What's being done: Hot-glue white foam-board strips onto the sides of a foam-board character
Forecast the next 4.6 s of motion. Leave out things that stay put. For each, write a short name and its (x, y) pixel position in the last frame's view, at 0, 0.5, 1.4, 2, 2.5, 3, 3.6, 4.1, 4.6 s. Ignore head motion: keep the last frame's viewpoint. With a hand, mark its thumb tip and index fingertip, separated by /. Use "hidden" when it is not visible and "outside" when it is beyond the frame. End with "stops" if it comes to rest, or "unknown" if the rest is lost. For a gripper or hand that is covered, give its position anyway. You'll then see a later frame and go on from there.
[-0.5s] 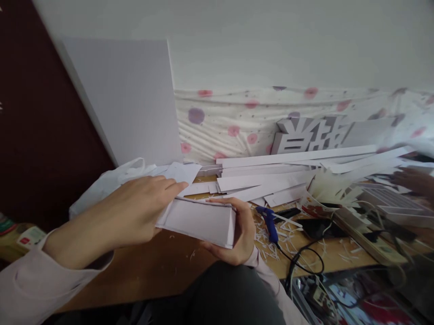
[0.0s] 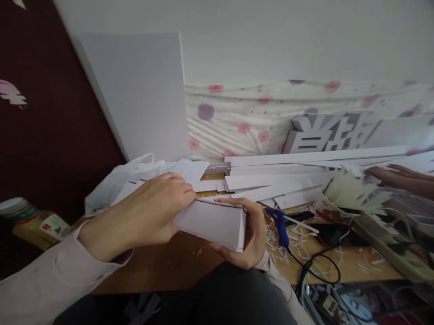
white foam-board character: (186, 213) (185, 212) (186, 212) (183, 214) (180, 213) (184, 214) (183, 215) (177, 217) (182, 210)
left hand: (177, 213)/(186, 215) (176, 219)/(194, 210) (193, 228)/(203, 216) (195, 229)/(203, 216) (191, 227)/(206, 215) (191, 228)/(207, 218) (191, 227)/(205, 220) (185, 229)/(200, 223) (174, 223)/(192, 184)

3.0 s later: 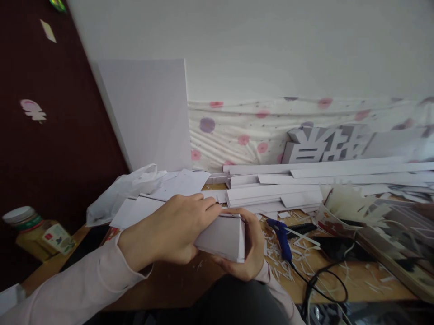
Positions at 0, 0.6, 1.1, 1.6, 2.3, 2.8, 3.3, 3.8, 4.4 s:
white foam-board character: (186, 224) (185, 225) (179, 227) (184, 220) (186, 223) (187, 221) (190, 207) (186, 206) (188, 181)
left hand: (193, 238)/(208, 228) (193, 237)/(206, 230) (187, 239)/(201, 233) (176, 233)/(194, 194) (177, 223)/(174, 217) (157, 213)/(162, 203) (148, 199)/(168, 178) (167, 212)/(192, 190) (167, 195)/(175, 188)
right hand: (213, 256)/(229, 212) (211, 257)/(230, 216) (206, 261)/(226, 219) (212, 253)/(231, 214) (215, 253)/(234, 214) (219, 253)/(239, 215) (216, 248)/(236, 214) (207, 260)/(220, 216) (215, 236)/(226, 232)

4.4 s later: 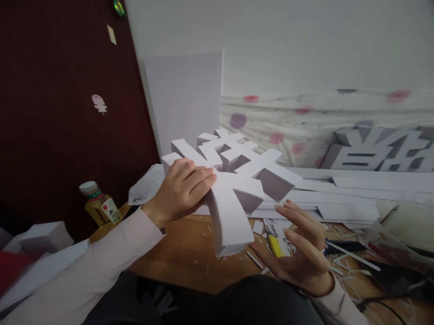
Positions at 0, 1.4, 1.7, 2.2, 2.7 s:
white foam-board character: (229, 176) (230, 215) (231, 209) (224, 194) (231, 189)
left hand: (208, 187)/(217, 181) (206, 220)/(212, 206) (202, 217)/(213, 205) (198, 204)/(208, 193) (192, 190)/(201, 186)
right hand: (251, 235)/(274, 234) (242, 232)/(254, 228) (279, 206)/(278, 224) unknown

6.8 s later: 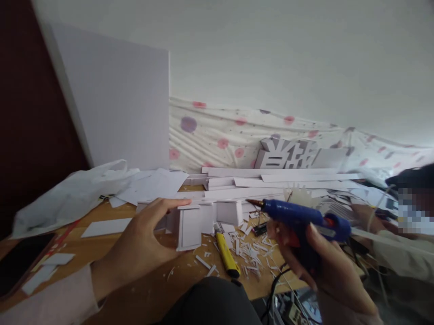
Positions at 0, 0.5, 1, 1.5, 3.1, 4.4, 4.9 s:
white foam-board character: (195, 216) (190, 223) (184, 223) (185, 223) (169, 225) (170, 222) (170, 219)
blue hot glue gun: (302, 223) (256, 241) (246, 246) (243, 248) hidden (217, 223) (213, 220)
left hand: (192, 242)/(188, 205) (189, 244)/(197, 211) (187, 242)/(194, 211) (190, 244)/(193, 209) (162, 259)/(162, 222) (150, 261)/(155, 222) (153, 260)/(158, 219)
right hand: (297, 221)/(278, 238) (250, 256)/(241, 238) (225, 266)/(240, 255) (219, 271)/(236, 253) unknown

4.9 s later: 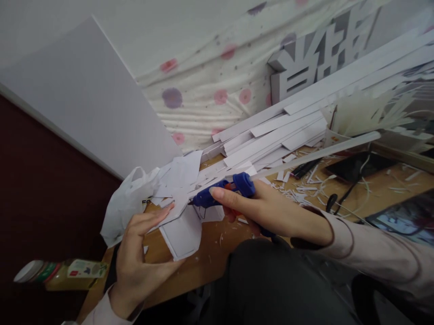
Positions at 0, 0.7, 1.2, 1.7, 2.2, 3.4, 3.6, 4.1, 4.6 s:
blue hot glue gun: (225, 191) (227, 193) (225, 193) (224, 194) (226, 193) (220, 188) (222, 188) (233, 179) (227, 193)
left hand: (187, 244)/(168, 213) (186, 242)/(168, 212) (184, 240)/(168, 210) (185, 240)/(168, 211) (187, 240)/(171, 211) (184, 245)/(169, 215) (183, 246)/(168, 216) (171, 240)/(168, 211) (166, 242)/(168, 215)
right hand: (208, 190)/(230, 216) (210, 190)/(234, 218) (209, 192)/(237, 220) (208, 186)/(236, 221) (209, 189)/(238, 220) (203, 185)/(237, 212) (206, 182)/(238, 214) (213, 182)/(244, 206) (213, 204)/(237, 219)

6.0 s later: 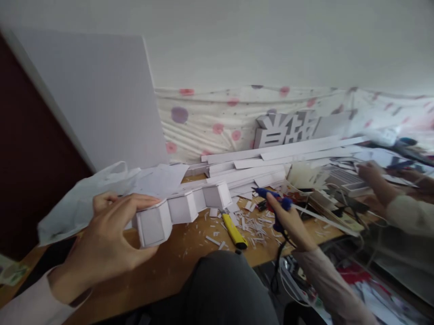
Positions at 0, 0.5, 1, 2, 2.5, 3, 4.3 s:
blue hot glue gun: (275, 200) (255, 204) (254, 208) stops
left hand: (162, 228)/(161, 207) (159, 234)/(155, 208) (156, 230)/(156, 207) (156, 233)/(161, 209) (161, 230)/(163, 208) (161, 231)/(165, 209) (166, 226)/(168, 202)
right hand: (265, 197)/(268, 208) (247, 204)/(251, 204) (250, 233)/(260, 240) (178, 210)/(178, 216) (175, 219)/(174, 218) (187, 202)/(183, 207) (185, 224)/(176, 225)

